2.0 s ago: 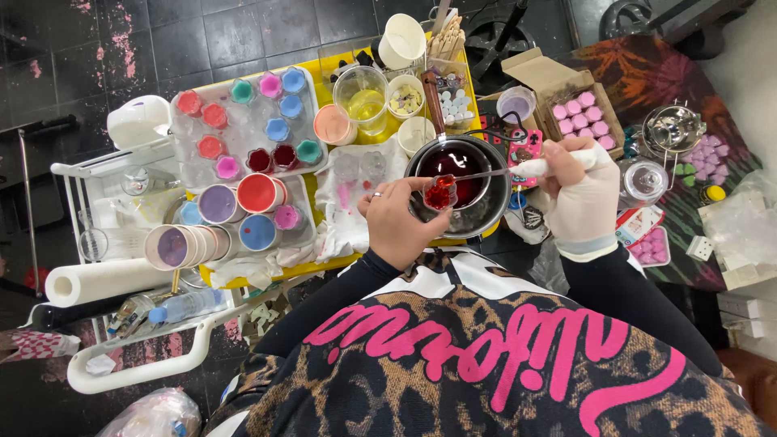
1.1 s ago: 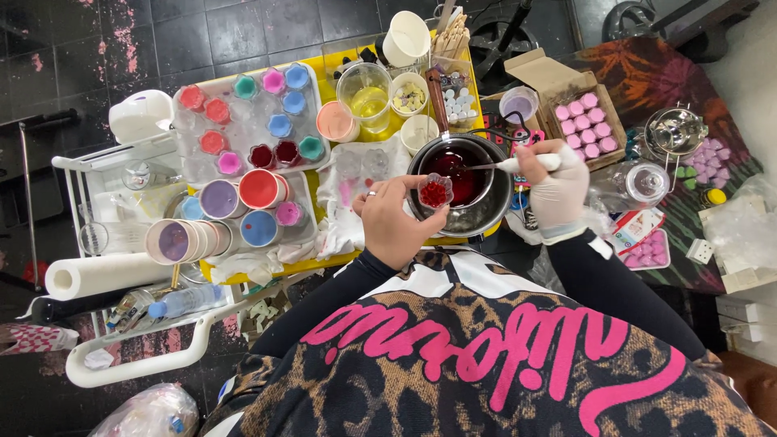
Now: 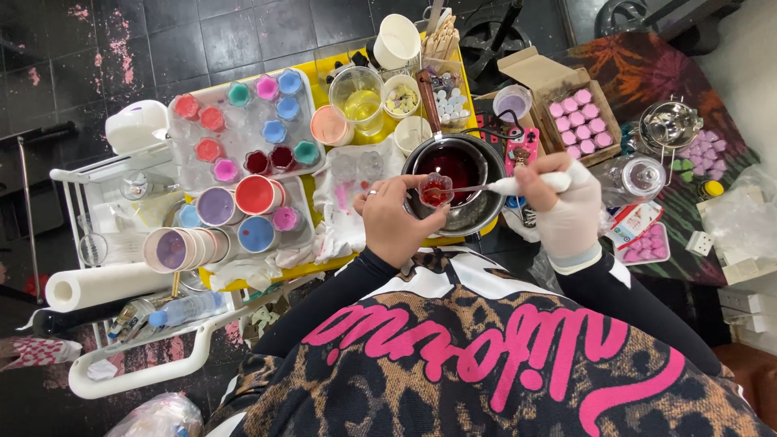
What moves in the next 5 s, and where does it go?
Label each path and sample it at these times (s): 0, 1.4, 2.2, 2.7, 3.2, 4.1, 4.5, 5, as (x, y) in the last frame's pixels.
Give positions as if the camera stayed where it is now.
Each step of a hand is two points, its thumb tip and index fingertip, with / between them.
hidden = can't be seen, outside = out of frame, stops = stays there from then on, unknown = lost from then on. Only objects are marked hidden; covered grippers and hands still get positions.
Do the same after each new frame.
metal spoon with white-wrapped handle: (501, 186) (518, 157) (509, 192) (500, 169) (510, 159) (484, 217) (481, 218) (477, 220)
right hand: (524, 173)/(529, 179) (550, 137)/(557, 145) (525, 189)/(536, 196) (515, 152)/(518, 155) (538, 139)/(542, 147) (484, 238)/(499, 230) (477, 245)/(487, 240) (471, 246)/(484, 241)

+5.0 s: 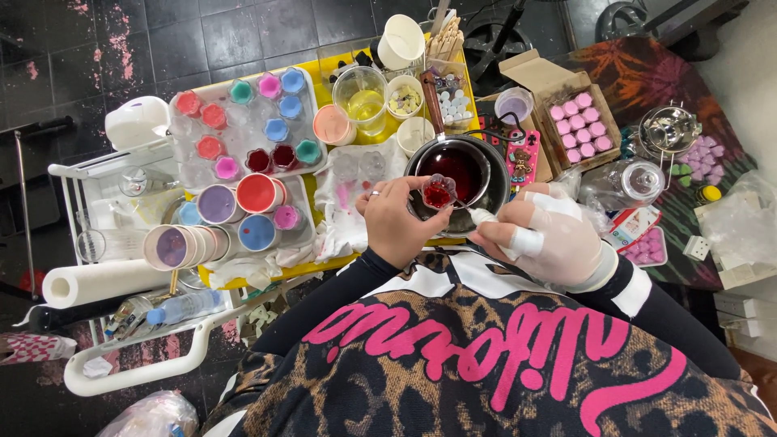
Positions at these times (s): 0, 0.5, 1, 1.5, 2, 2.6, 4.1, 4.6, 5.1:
clear flower-shaped mold with red wax: (438, 191) (439, 192) (439, 192) (439, 193) (433, 191) (431, 191) (419, 189) (406, 188) (409, 189)
metal spoon with white-wrapped handle: (478, 215) (478, 211) (482, 210) (482, 210) (529, 173) (498, 168) (503, 194) (489, 168) (470, 179)
left hand: (448, 211)/(425, 183) (448, 212)/(425, 183) (448, 212)/(426, 185) (446, 214)/(425, 185) (440, 211)/(420, 184) (439, 211)/(418, 185) (431, 206)/(408, 183) (421, 206)/(394, 181) (423, 205)/(396, 181)
right hand: (471, 241)/(484, 235) (473, 232)/(485, 226) (477, 229)/(489, 223) (478, 229)/(489, 224) (547, 166)/(552, 176) (518, 148)/(520, 156) (502, 205)/(511, 192) (485, 181)/(495, 171) (469, 196)/(472, 183)

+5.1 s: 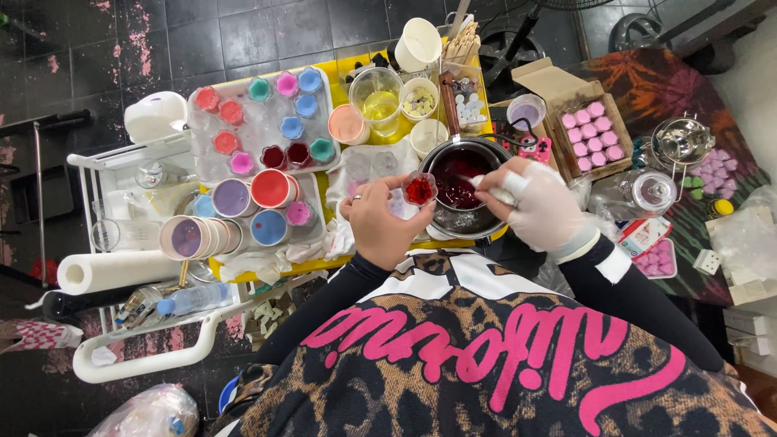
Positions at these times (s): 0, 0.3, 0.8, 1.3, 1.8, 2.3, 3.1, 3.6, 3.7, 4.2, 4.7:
clear flower-shaped mold with red wax: (419, 189) (419, 188) (421, 188) (420, 189) (421, 189) (423, 190) (420, 189) (420, 189) (422, 189) (443, 182) (441, 185)
metal spoon with white-wrapped handle: (481, 182) (509, 194) (515, 187) (507, 179) (490, 174) (481, 182) (504, 169) (511, 165) (517, 162) (524, 170) (518, 187)
left hand: (432, 207)/(406, 181) (431, 206)/(406, 183) (433, 206)/(408, 182) (433, 206)/(407, 182) (435, 208)/(408, 183) (435, 208)/(410, 183) (431, 206)/(408, 184) (432, 206)/(408, 183) (433, 206)/(411, 182) (451, 200)/(431, 174) (451, 204)/(428, 177)
right hand: (479, 199)/(482, 185) (505, 202)/(512, 195) (511, 192)/(519, 185) (503, 185)/(510, 179) (487, 185)/(496, 176) (479, 196)/(486, 182) (522, 155)/(522, 157) (541, 149)/(543, 153) (550, 148)/(551, 150) (560, 157)/(560, 159) (537, 191)/(543, 193)

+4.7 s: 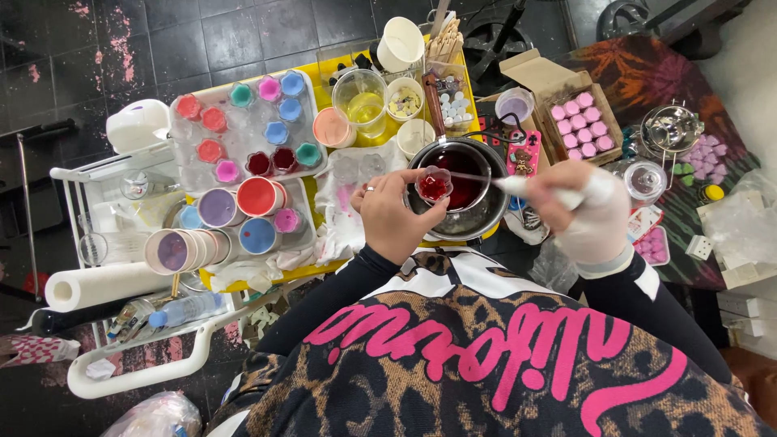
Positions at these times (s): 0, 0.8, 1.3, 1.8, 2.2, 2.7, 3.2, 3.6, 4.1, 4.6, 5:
clear flower-shaped mold with red wax: (433, 185) (410, 187) (421, 188) (432, 186) (426, 189) (419, 189) (427, 190) (431, 189) (427, 191) (424, 191) (433, 191)
metal spoon with white-wrapped handle: (510, 185) (493, 170) (513, 156) (497, 188) (521, 163) (496, 171) (514, 159) (495, 186) (518, 162) (498, 168) (517, 155)
left hand: (443, 204)/(420, 177) (423, 205)/(397, 181) (432, 206)/(409, 181) (442, 206)/(420, 178) (436, 206)/(413, 180) (431, 208)/(406, 183) (437, 209)/(416, 183) (439, 207)/(418, 181) (436, 209)/(415, 184) (435, 209)/(413, 185) (441, 211)/(421, 184)
right hand: (528, 188)/(535, 189) (515, 153)/(515, 155) (554, 138)/(559, 138) (516, 190)/(519, 189) (547, 155)/(549, 156) (518, 156)/(518, 159) (554, 141)/(556, 143) (515, 186)/(515, 184) (541, 157)/(542, 156) (520, 154)/(520, 154) (554, 139)/(560, 140)

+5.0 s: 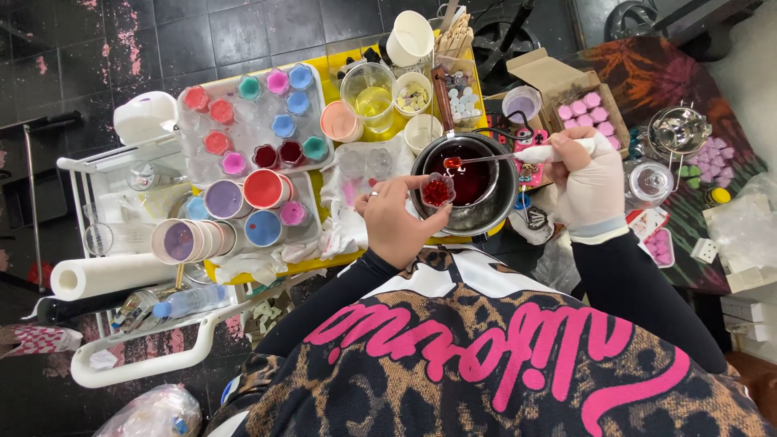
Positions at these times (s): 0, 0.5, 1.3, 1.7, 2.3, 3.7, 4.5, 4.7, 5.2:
metal spoon with white-wrapped handle: (522, 154) (511, 183) (502, 169) (512, 162) (510, 184) (513, 163) (511, 191) (538, 163) (506, 166)
right hand: (560, 139)/(566, 140) (537, 184)/(540, 182) (519, 157)/(522, 157) (544, 149)/(545, 151) (533, 184)/(538, 182) (545, 148)/(548, 150) (529, 197)/(535, 192) (572, 159)/(575, 160) (527, 153)/(527, 155)

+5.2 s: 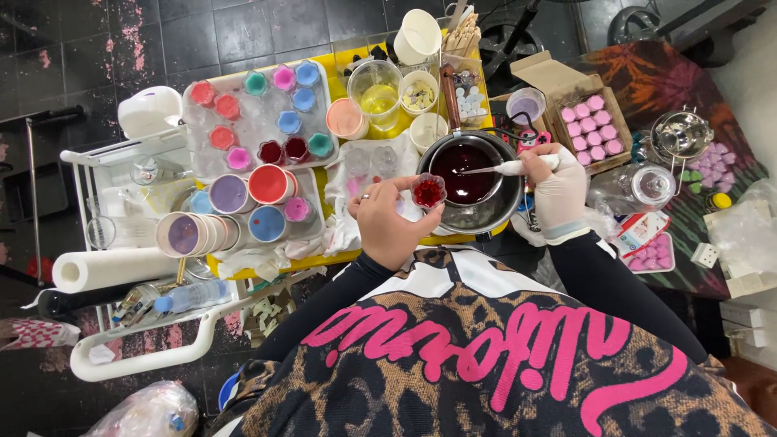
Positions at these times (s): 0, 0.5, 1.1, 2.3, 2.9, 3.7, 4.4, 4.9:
clear flower-shaped mold with red wax: (429, 191) (442, 192) (444, 185) (439, 190) (446, 185) (439, 189) (442, 188) (445, 189)
metal spoon with white-wrapped handle: (506, 168) (524, 158) (513, 191) (525, 156) (512, 192) (509, 164) (529, 160) (508, 200)
left hand: (439, 209)/(417, 184) (450, 212)/(430, 184) (454, 206)/(432, 178) (447, 210)/(428, 183) (453, 207)/(433, 177) (448, 208)/(427, 181) (450, 208)/(431, 180) (452, 210)/(434, 182)
right hand: (527, 155)/(528, 157) (561, 142)/(563, 146) (535, 194)/(537, 191) (560, 142)/(564, 144) (531, 195)/(534, 192) (527, 155)/(528, 156) (569, 147)/(573, 150) (526, 206)/(531, 205)

